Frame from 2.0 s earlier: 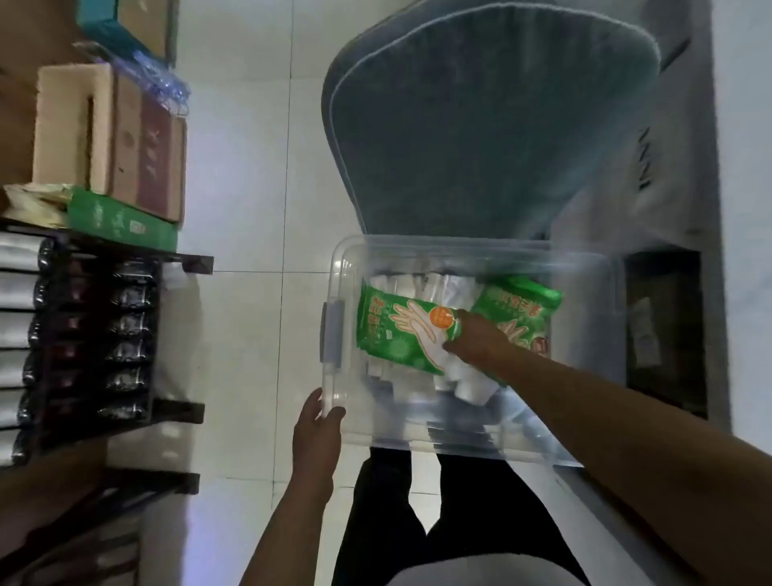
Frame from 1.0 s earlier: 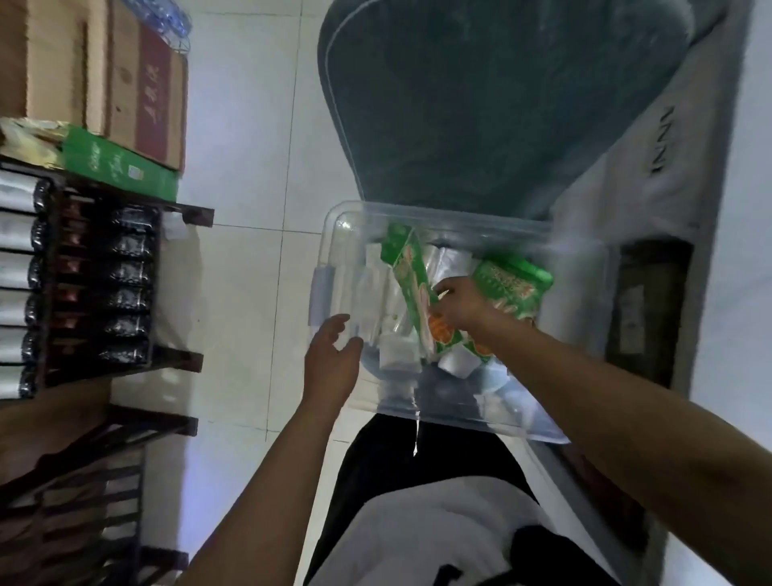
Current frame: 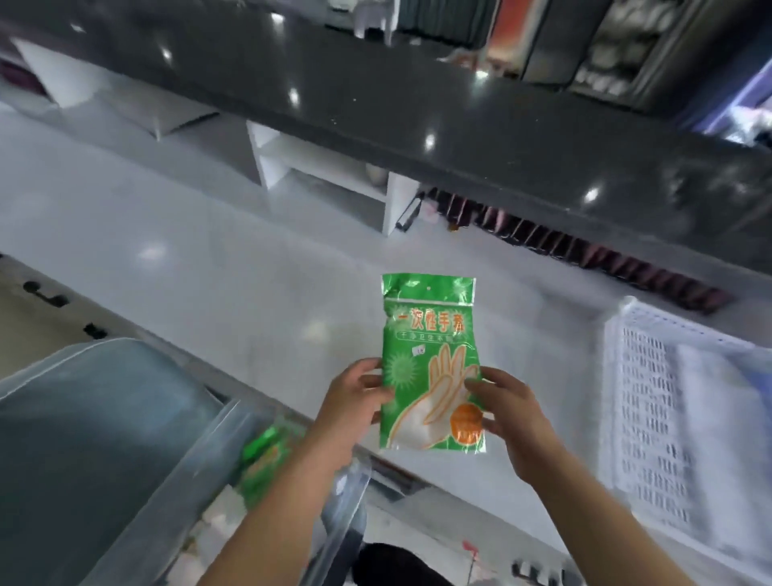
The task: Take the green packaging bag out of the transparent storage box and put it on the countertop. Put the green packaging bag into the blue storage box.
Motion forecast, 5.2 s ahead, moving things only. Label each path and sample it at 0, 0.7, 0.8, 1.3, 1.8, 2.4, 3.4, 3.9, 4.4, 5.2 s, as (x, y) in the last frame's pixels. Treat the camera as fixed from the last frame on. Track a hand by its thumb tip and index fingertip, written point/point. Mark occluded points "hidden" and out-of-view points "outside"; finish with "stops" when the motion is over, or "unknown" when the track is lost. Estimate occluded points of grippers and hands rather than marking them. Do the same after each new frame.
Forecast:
green disposable glove packet: (431, 362) (469, 373) (469, 373) (469, 373) (469, 373) (469, 373) (469, 373) (469, 373) hidden hidden
green disposable glove packet: (265, 463) (265, 463) (265, 463) (265, 463) (266, 483) (268, 496) (328, 503) (491, 429) (477, 374) (466, 396)
left hand: (393, 397)/(394, 366) (363, 426)/(348, 383) (311, 455)/(294, 422) (234, 555)/(215, 542) (256, 518)/(239, 514) (250, 536)/(249, 515) outside/(279, 541) (452, 465)/(455, 425) (439, 391)/(439, 369) (445, 390)/(447, 368)
right hand: (468, 388)/(460, 377) (432, 425)/(435, 384) (375, 440)/(371, 395) (277, 524)/(280, 490) (269, 489)/(283, 458) (269, 497)/(275, 477) (367, 539)/(349, 512) (546, 468)/(531, 438) (527, 397)/(516, 388) (494, 414)/(491, 421)

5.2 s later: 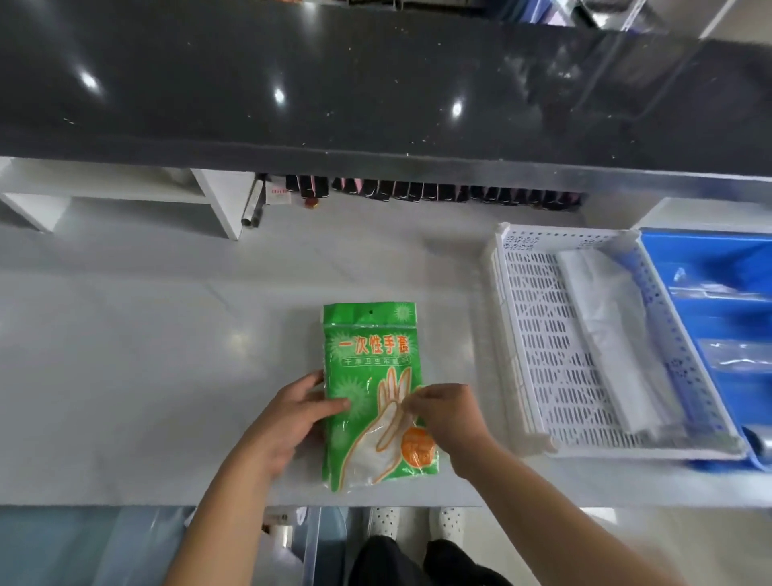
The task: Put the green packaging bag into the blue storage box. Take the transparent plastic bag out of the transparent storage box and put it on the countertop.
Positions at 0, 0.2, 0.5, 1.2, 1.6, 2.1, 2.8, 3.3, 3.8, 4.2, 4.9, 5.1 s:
green disposable glove packet: (378, 395) (386, 399) (477, 406) outside outside outside (632, 278) (613, 261) (605, 262) (599, 257) (599, 257) hidden
left hand: (349, 406)/(346, 375) (360, 423)/(350, 376) (480, 481)/(459, 396) outside outside (729, 374)/(710, 328) (712, 364)/(687, 314) (701, 366)/(681, 318) (700, 368)/(685, 319) (762, 383)/(739, 343) (661, 573)/(592, 550) outside
right hand: (408, 407)/(407, 416) (425, 425)/(422, 435) (615, 511)/(617, 455) outside outside outside outside/(754, 253) (735, 285)/(727, 245) (750, 282)/(729, 249) outside (744, 526)/(694, 483) outside

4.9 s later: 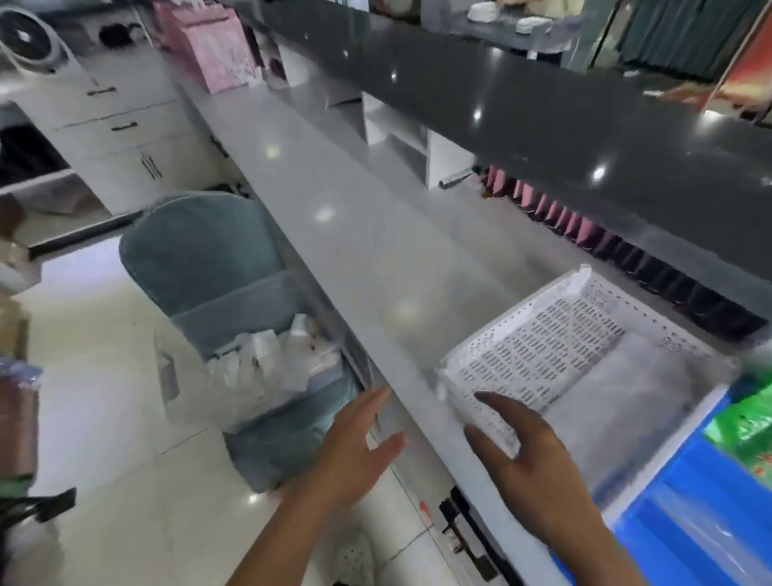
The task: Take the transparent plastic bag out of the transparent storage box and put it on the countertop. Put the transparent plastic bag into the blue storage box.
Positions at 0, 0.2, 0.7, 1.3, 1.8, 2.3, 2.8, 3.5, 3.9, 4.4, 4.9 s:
banded bundle of clear plastic bags: hidden hidden (272, 359) (272, 359) (272, 359) (272, 359) (280, 339) (291, 338) (283, 336) (271, 291) (380, 275)
thin folded clear plastic bag: hidden hidden (217, 380) (217, 380) (217, 380) (217, 380) (217, 380) (214, 369) (216, 357) (215, 272) (339, 206)
left hand: (402, 428)/(387, 382) (306, 399)/(298, 371) (224, 376)/(221, 361) (228, 368)/(227, 370) (247, 384)/(239, 384) (247, 384)/(242, 384) (238, 374)/(241, 373) (230, 368)/(223, 371) (212, 362)/(216, 361) (207, 281)/(205, 273) (320, 214)/(324, 207)
right hand: (460, 428)/(465, 393) (337, 373)/(346, 344) (248, 319)/(249, 315) (260, 340)/(271, 341) (263, 351)/(277, 340) (273, 359)/(285, 339) (280, 340)/(280, 335) (288, 336)/(291, 336) (282, 333)/(283, 330) (276, 283)/(270, 276) (399, 257)/(404, 256)

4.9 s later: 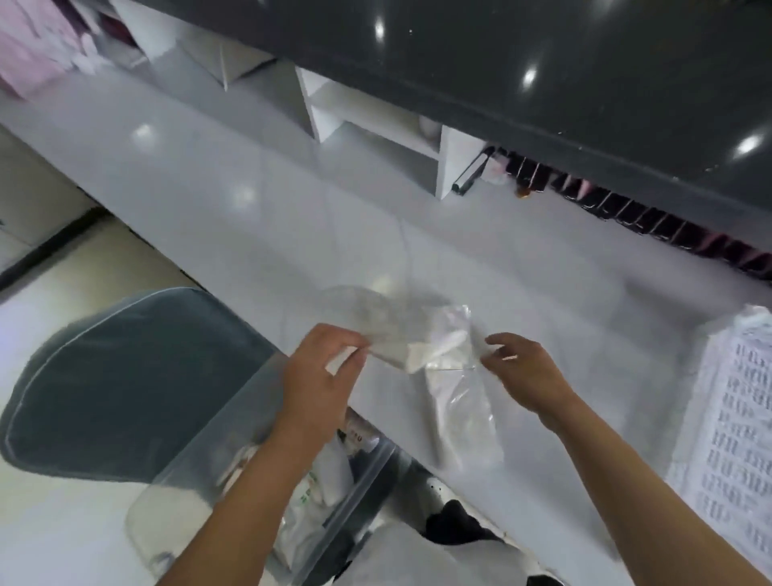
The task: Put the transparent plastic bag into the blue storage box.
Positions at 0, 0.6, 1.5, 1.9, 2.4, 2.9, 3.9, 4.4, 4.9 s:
banded bundle of clear plastic bags: (461, 389) (478, 375) (457, 412) (620, 510) outside hidden outside outside outside
thin folded clear plastic bag: (386, 329) (463, 380) (447, 414) (608, 509) outside outside outside outside outside
left hand: (360, 354)/(369, 348) (438, 373)/(454, 366) (451, 407)/(448, 379) (599, 514)/(609, 444) outside outside outside outside outside
right hand: (482, 358)/(481, 346) (491, 391)/(487, 366) (469, 414)/(466, 399) (641, 524)/(640, 486) outside unknown

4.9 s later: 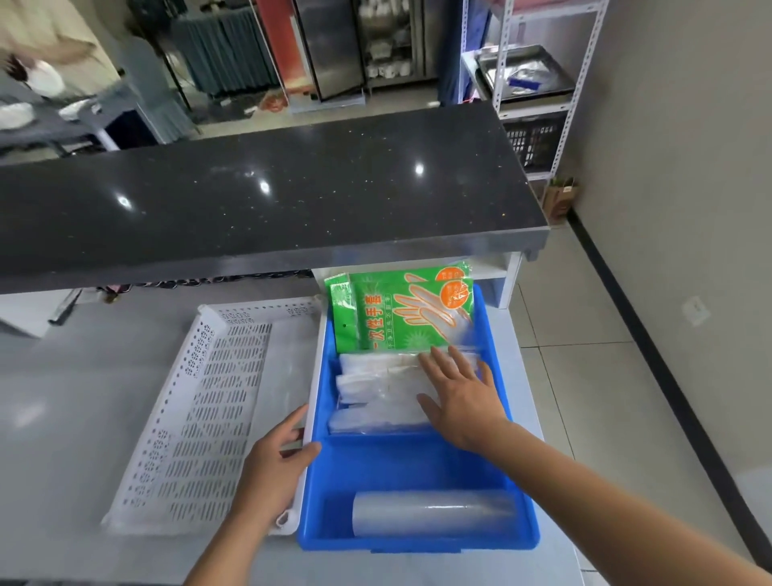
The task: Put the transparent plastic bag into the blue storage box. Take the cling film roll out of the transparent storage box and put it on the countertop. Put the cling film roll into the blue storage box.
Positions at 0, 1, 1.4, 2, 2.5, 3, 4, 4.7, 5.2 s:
cling film roll with printed label: hidden hidden (79, 580) (79, 580) (79, 580) outside outside outside (461, 508)
cling film roll with printed label: hidden hidden outside outside outside outside outside (170, 517) (282, 425)
left hand: (317, 448)/(309, 404) outside outside outside outside outside outside outside/(152, 537) (238, 492)/(270, 434)
right hand: (419, 390)/(423, 350) outside outside outside outside/(67, 576) outside outside outside (452, 567)/(463, 500)

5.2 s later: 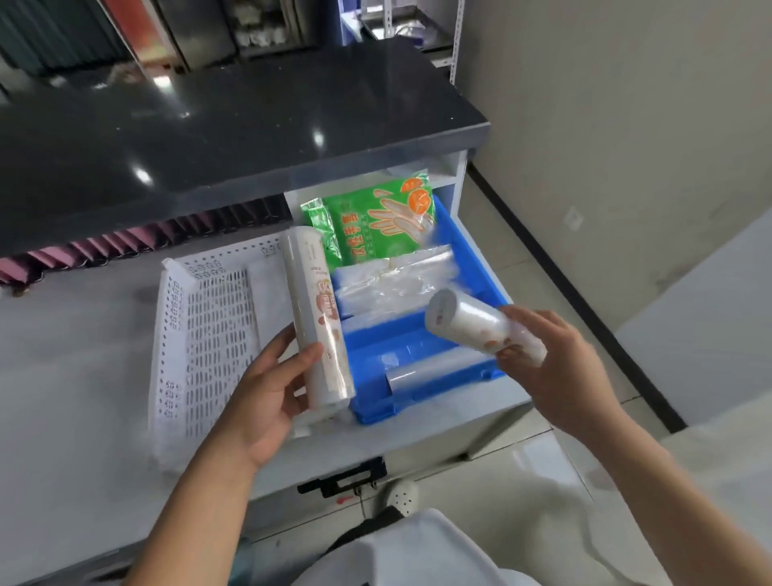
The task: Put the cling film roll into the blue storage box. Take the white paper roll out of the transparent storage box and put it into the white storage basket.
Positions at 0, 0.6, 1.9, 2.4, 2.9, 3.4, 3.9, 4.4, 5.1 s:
cling film roll with printed label: (485, 329) (421, 343) hidden hidden hidden hidden hidden hidden hidden
cling film roll with printed label: (317, 317) (298, 296) (461, 315) (463, 324) (484, 333) (484, 333) (484, 333) (484, 333) hidden
left hand: (317, 349)/(316, 316) (292, 326)/(301, 303) (425, 354)/(426, 304) (408, 331)/(386, 301) (389, 288)/(392, 319) (398, 292)/(391, 319) (397, 301)/(399, 316) (326, 390)/(271, 353) outside
right hand: (494, 358)/(491, 310) (443, 341)/(431, 309) (503, 323)/(492, 294) (488, 335)/(479, 295) (519, 275)/(507, 267) (517, 276)/(499, 280) (504, 293)/(490, 290) (379, 364)/(361, 314) outside

